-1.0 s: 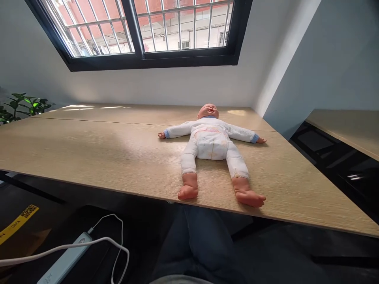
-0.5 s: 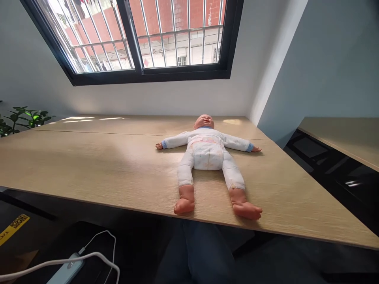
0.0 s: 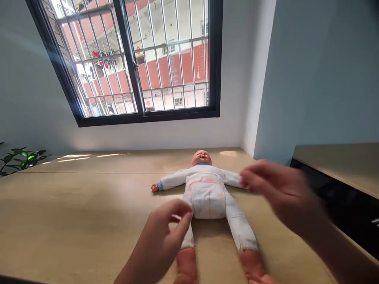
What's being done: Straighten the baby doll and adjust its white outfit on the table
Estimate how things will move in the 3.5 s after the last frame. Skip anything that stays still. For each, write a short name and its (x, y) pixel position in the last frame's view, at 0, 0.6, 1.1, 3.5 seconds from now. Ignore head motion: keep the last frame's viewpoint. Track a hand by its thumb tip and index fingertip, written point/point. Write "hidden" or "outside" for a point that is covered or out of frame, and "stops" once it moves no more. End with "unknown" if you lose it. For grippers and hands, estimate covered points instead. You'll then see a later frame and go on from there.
left hand: (189, 215)/(189, 219) (193, 181)/(194, 182) (172, 182)/(173, 179) (196, 175)/(199, 179)
right hand: (247, 178)/(243, 184) (219, 180)/(220, 185) (246, 184)/(244, 179) (224, 180)/(226, 186)

